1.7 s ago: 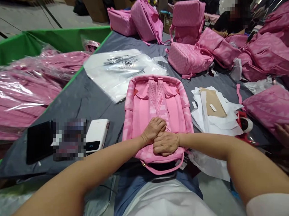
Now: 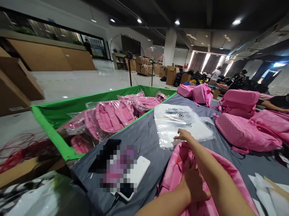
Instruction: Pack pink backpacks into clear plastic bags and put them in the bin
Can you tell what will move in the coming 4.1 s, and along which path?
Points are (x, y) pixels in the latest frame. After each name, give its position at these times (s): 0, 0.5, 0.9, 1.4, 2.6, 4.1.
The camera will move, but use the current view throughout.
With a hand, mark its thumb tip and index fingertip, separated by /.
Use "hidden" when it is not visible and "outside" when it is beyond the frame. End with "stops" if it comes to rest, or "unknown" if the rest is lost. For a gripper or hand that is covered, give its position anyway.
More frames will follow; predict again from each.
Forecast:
pink backpack: (201, 192) (204, 187) (200, 187) (204, 188) outside outside
clear plastic bag: (180, 123) (180, 124) (180, 124) (186, 130) (200, 202) (208, 141)
right hand: (175, 139)/(178, 135) (184, 126)/(184, 131) (190, 132)/(190, 135) (200, 130)/(199, 134) (195, 182)/(198, 189) unknown

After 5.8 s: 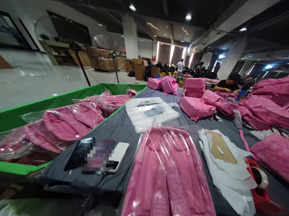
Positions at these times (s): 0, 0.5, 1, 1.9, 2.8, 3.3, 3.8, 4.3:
pink backpack: (166, 177) (166, 177) (173, 141) (172, 149) stops
clear plastic bag: hidden hidden (172, 149) (171, 163) (171, 163) (173, 163) (175, 165) (174, 162)

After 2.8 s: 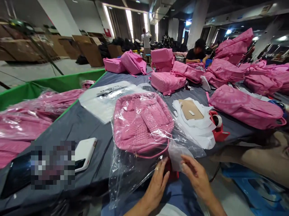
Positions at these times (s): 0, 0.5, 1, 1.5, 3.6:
left hand: (164, 172)/(165, 158) (169, 156)/(172, 154) (170, 161)/(176, 154) (177, 164)/(183, 161) (151, 188)/(158, 184)
right hand: (185, 163)/(181, 159) (175, 168)/(179, 153) (180, 170)/(179, 154) (185, 179)/(183, 163) (194, 158)/(196, 153)

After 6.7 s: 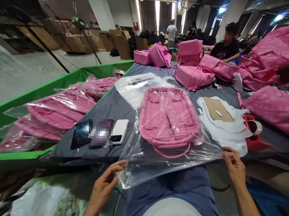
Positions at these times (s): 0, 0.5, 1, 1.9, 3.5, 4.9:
clear plastic bag: (169, 131) (169, 127) (169, 127) (168, 124) (166, 125) (165, 124)
piece of clear tape: hidden hidden hidden hidden (278, 158) (180, 144)
left hand: (121, 172)/(121, 173) (116, 158)/(122, 162) (168, 166)/(162, 150) (160, 139)/(157, 147) (156, 140)/(156, 144) (161, 140)/(160, 144)
right hand: (222, 154)/(222, 158) (220, 143)/(216, 147) (219, 142)/(214, 142) (211, 136)/(208, 139) (269, 148)/(274, 156) (178, 144)/(185, 142)

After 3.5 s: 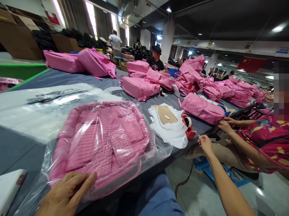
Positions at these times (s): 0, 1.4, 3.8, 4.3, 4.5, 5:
piece of clear tape: (199, 137) (127, 164) hidden hidden hidden hidden
piece of clear tape: hidden hidden (192, 128) (193, 125) (197, 131) (161, 144)
left hand: (88, 179)/(91, 182) (94, 175)/(93, 181) unknown
right hand: (195, 133)/(198, 136) (125, 166)/(133, 158) (188, 126)/(191, 130) (193, 124)/(194, 126) (196, 127)/(199, 131) (195, 133)/(194, 142)

